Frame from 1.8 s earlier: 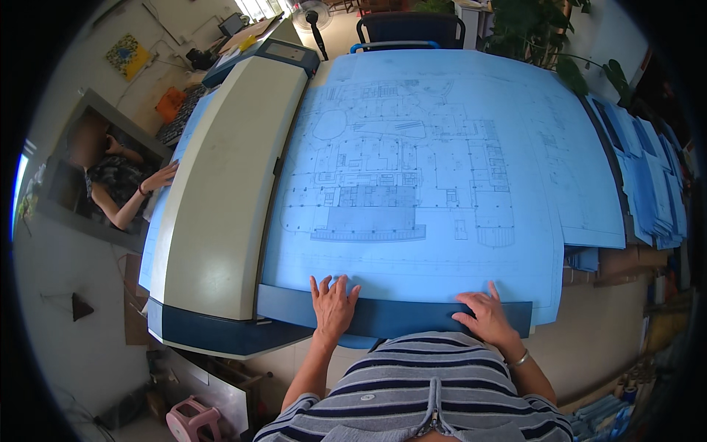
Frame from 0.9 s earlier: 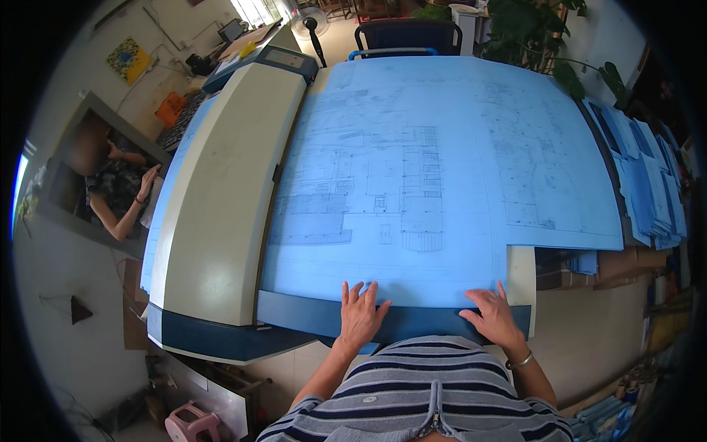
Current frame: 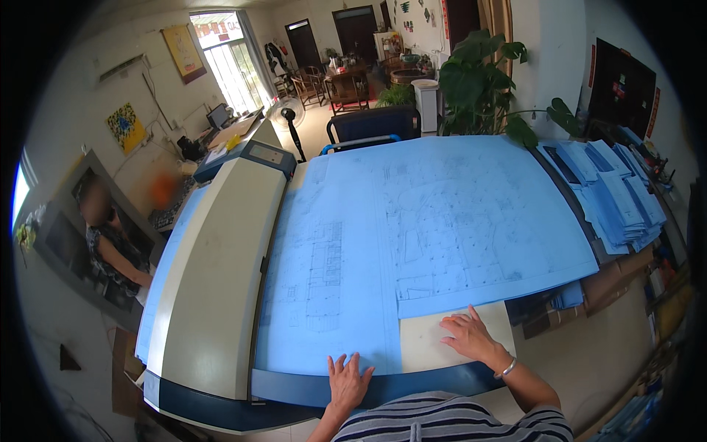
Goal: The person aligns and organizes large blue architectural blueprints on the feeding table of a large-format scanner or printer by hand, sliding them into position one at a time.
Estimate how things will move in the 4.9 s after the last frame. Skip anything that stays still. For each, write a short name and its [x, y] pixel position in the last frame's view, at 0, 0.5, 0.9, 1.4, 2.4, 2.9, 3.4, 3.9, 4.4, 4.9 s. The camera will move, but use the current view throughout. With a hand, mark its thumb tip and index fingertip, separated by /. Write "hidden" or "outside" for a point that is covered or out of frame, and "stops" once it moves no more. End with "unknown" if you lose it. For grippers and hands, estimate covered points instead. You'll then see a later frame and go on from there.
large blue blueprint sheet: [329, 260] [300, 266] [281, 275] [267, 303] hidden hidden hidden hidden hidden hidden
large blue blueprint sheet: [481, 215] [450, 222] [430, 221] [412, 224] [405, 241] [392, 253] [394, 251] [390, 255] stops
left hand: [370, 370]/[354, 355] [339, 367]/[320, 356] [325, 364]/[303, 357] [338, 356]/[320, 345] [314, 350]/[316, 346] [317, 354]/[312, 347] [309, 360]/[304, 362] [316, 358]/[306, 358] [317, 359]/[300, 350] [312, 355]/[290, 346]
right hand: [443, 342]/[443, 326] [455, 313]/[451, 300] [453, 311]/[450, 300] [452, 307]/[450, 307] [449, 344]/[442, 344] [459, 351]/[461, 338] [453, 360]/[461, 350] stops

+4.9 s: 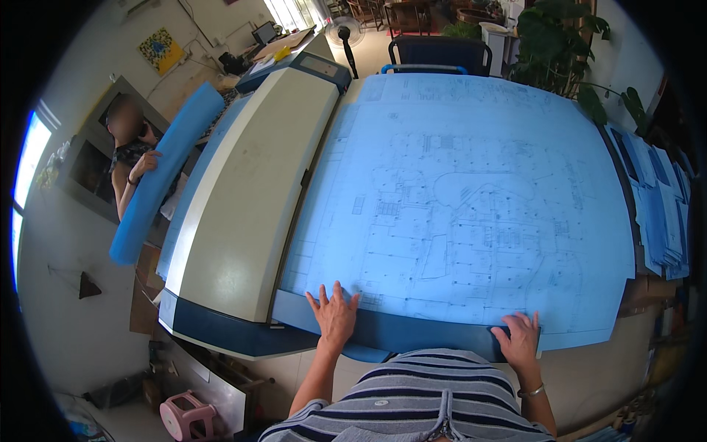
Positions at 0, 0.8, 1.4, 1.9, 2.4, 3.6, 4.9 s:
large blue blueprint sheet: [455, 204] [453, 200] [450, 200] [451, 197] [447, 196] [510, 206] [587, 170]
left hand: [356, 296]/[335, 283] [359, 298]/[339, 281] [357, 296]/[336, 276] [352, 295]/[330, 278] [345, 289]/[321, 275] [400, 302]/[376, 283] [552, 330]/[539, 303]
right hand: [494, 330]/[504, 321] [506, 323]/[517, 315] [489, 333]/[501, 314] [485, 334]/[501, 313] [485, 334]/[499, 313] [521, 334]/[528, 308] [624, 331]/[629, 305]

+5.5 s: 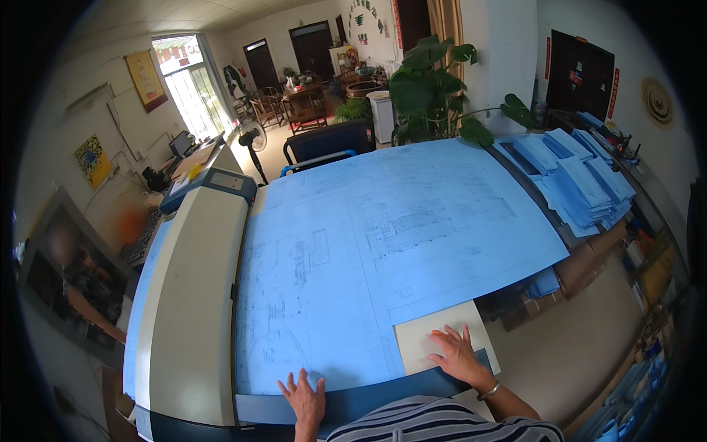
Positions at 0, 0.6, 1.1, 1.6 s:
large blue blueprint sheet: [307, 282] [289, 290] [268, 299] [249, 313]
large blue blueprint sheet: [447, 219] [425, 224] [412, 225] [400, 232]
left hand: [322, 381]/[301, 371] [306, 380]/[285, 373] [308, 380]/[287, 372] [334, 359]/[321, 342]
right hand: [429, 358]/[431, 337] [457, 310]/[452, 298] [455, 304]/[451, 300] [460, 294]/[455, 292]

